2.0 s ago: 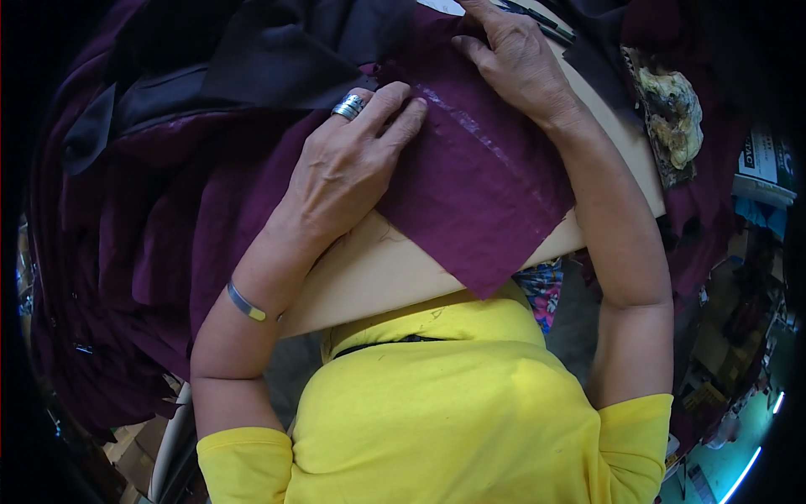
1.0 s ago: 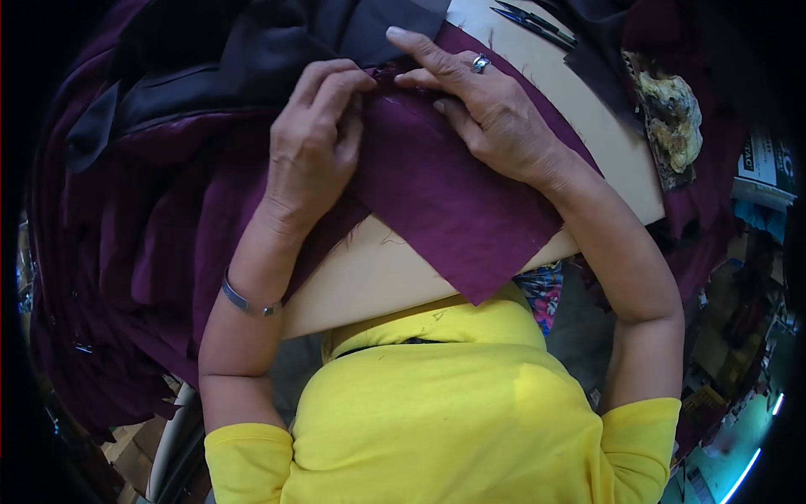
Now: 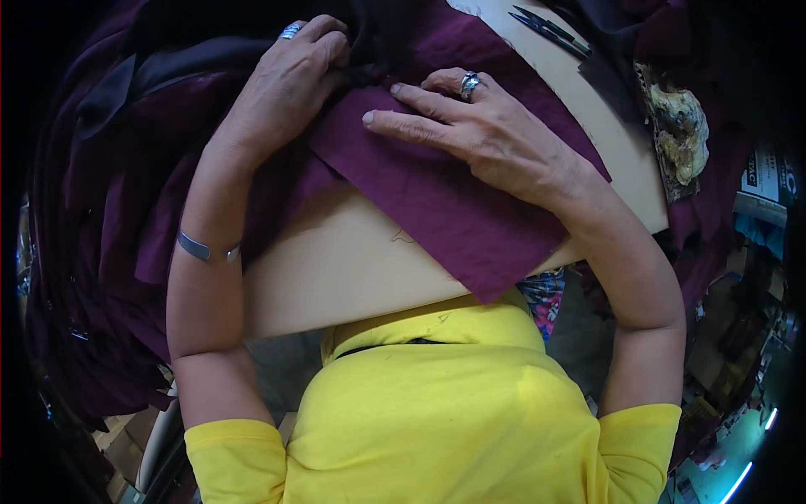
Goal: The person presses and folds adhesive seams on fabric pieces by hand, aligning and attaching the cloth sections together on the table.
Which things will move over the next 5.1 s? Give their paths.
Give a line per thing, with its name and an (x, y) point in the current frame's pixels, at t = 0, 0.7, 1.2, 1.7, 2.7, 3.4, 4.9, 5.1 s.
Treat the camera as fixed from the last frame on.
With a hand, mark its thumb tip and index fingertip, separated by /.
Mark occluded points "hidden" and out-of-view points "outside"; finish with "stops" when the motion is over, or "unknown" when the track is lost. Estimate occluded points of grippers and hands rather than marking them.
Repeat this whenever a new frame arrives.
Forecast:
maroon garment with black lining: (359, 86) (356, 75) (380, 69) (381, 68) (321, 102) (320, 98) (328, 105) (329, 99)
left hand: (333, 74)/(332, 58) (338, 60)/(334, 47) (351, 65)/(357, 46) (410, 201)/(413, 96) (405, 191)/(390, 153) (405, 162)/(398, 134) (415, 150)/(410, 124) (410, 146)/(404, 121)
right hand: (434, 128)/(372, 116) (439, 123)/(367, 91) (528, 281)/(503, 248) (536, 285)/(532, 283) outside outside (451, 135)/(486, 29) (444, 135)/(477, 30)

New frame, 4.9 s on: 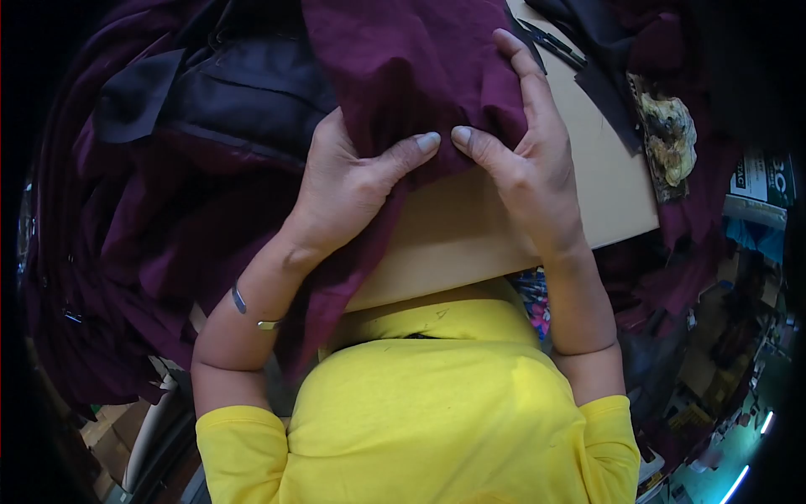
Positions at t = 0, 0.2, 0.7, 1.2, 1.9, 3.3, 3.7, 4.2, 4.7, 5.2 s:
maroon garment with black lining: (353, 94) (355, 89) (340, 80) (351, 84) (300, 140) (285, 34) (387, 43) (427, 29) (448, 11) outside
left hand: (430, 140)/(426, 117) (426, 135)/(421, 114) (429, 156)/(415, 148) (422, 207)/(406, 198) (474, 234)/(467, 205) unknown
right hand: (462, 128)/(496, 38) (457, 127)/(488, 38) (558, 53)/outside outside outside (315, 169)/(226, 157) (603, 146)/(549, 41) (580, 156)/(616, 53) (496, 150)/(523, 32) (602, 120)/(628, 55)

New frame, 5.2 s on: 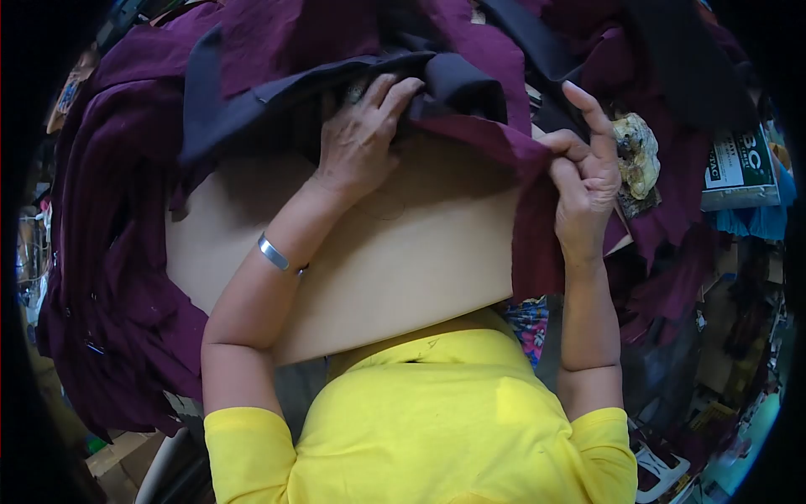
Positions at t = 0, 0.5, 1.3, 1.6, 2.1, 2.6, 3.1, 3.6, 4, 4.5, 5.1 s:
maroon garment with black lining: (397, 69) (384, 78) (324, 161) (322, 118) (323, 140) (321, 163) (332, 163) (341, 151) stops
left hand: (393, 134)/(422, 84) (313, 103)/(349, 71) (357, 293)/(369, 275) (307, 133)/(311, 96) (310, 162)/(314, 149) (309, 275)/(329, 255) (371, 226)/(388, 207) (391, 191)/(397, 176) (405, 194)/(406, 186) (408, 196)/(411, 184) (420, 208)/(427, 199)
right hand: (544, 160)/(558, 95) (508, 151)/(490, 93) (484, 227)/(441, 152) (418, 236)/(375, 188) (370, 79)/(379, 30) (345, 111)/(318, 62) (436, 138)/(415, 74) (442, 142)/(415, 95) (438, 137)/(410, 96) (439, 136)/(410, 93) (438, 135)/(404, 96)

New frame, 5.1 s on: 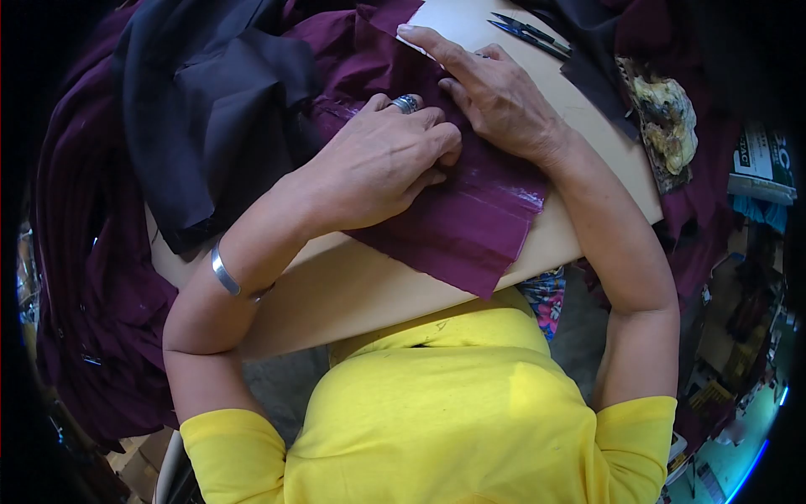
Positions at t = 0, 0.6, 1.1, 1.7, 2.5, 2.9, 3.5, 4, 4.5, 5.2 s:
maroon garment with black lining: (325, 111) (324, 111) (324, 111) (321, 114) (315, 104) (314, 105) (314, 111) (310, 114) (297, 100) (298, 112)
left hand: (428, 172)/(438, 161) (459, 178)/(468, 175) (483, 192)/(493, 191) (490, 211)/(516, 209) (373, 151)/(382, 142) (348, 139)/(354, 133) (314, 125)/(331, 111) (307, 137)/(325, 126) (307, 126)/(327, 94) (430, 208)/(479, 186)
right hand: (450, 82)/(405, 34) (463, 86)/(422, 37) (463, 89)/(423, 44) (461, 90)/(419, 46) (466, 82)/(418, 40) (467, 82)/(420, 42) (464, 78)/(422, 37) (467, 80)/(425, 38) (409, 59)/(366, 17) (483, 113)/(464, 50)

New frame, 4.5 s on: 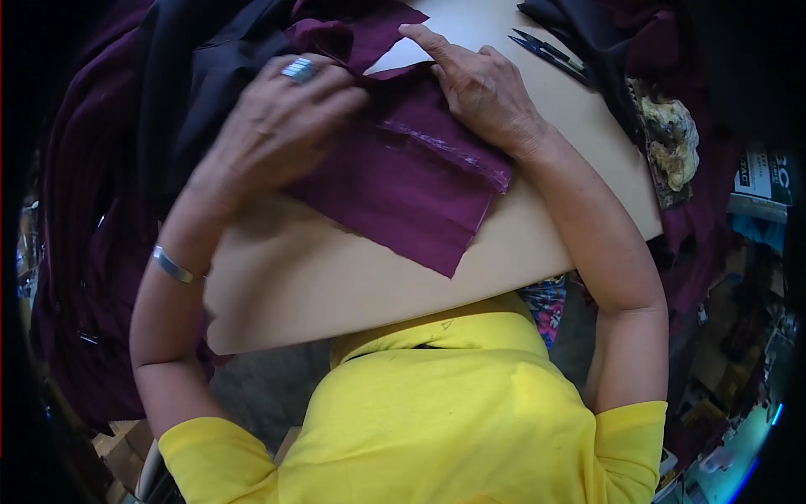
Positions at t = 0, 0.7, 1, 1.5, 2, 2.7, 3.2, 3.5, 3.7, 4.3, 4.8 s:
maroon garment with black lining: (327, 94) (328, 106) (333, 107) (333, 109) (330, 111) (331, 111) (330, 113) stops
left hand: (334, 121)/(358, 92) (446, 208)/(494, 190) (443, 221)/(488, 198) (445, 240)/(489, 221) (427, 205)/(469, 180) (429, 217)/(474, 186) (417, 218)/(463, 180) (429, 213)/(453, 173) (413, 212)/(461, 175) (387, 192)/(428, 160) (389, 202)/(441, 170)
right hand: (435, 67)/(400, 23) (502, 123)/(490, 63) (502, 126)/(491, 63) (508, 124)/(491, 73) (505, 125)/(486, 70) (510, 114)/(480, 54) (483, 108)/(454, 42) (471, 162)/(450, 53) (487, 181)/(461, 80) (458, 97)/(430, 33) (473, 97)/(440, 28)

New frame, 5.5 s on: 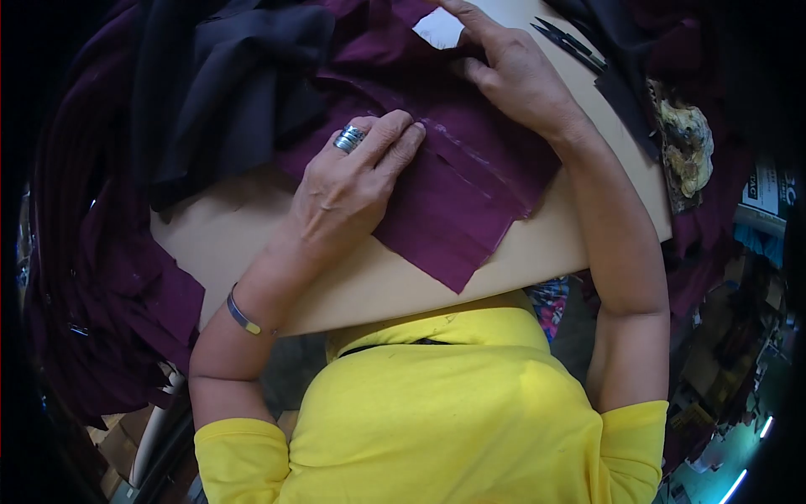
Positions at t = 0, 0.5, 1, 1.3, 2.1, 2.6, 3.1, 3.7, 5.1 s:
left hand: (368, 162)/(424, 127) (379, 172)/(445, 141) (379, 172)/(443, 144) (358, 162)/(394, 129) (346, 139)/(377, 96) (360, 161)/(419, 137) (353, 143)/(391, 106) (349, 136)/(386, 99) (316, 89)/(305, 63)
right hand: (468, 60)/outside (468, 60)/outside (467, 63)/outside (444, 53)/outside (451, 56)/outside (454, 61)/outside (453, 63)/outside (455, 63)/outside (416, 128)/(333, 112)

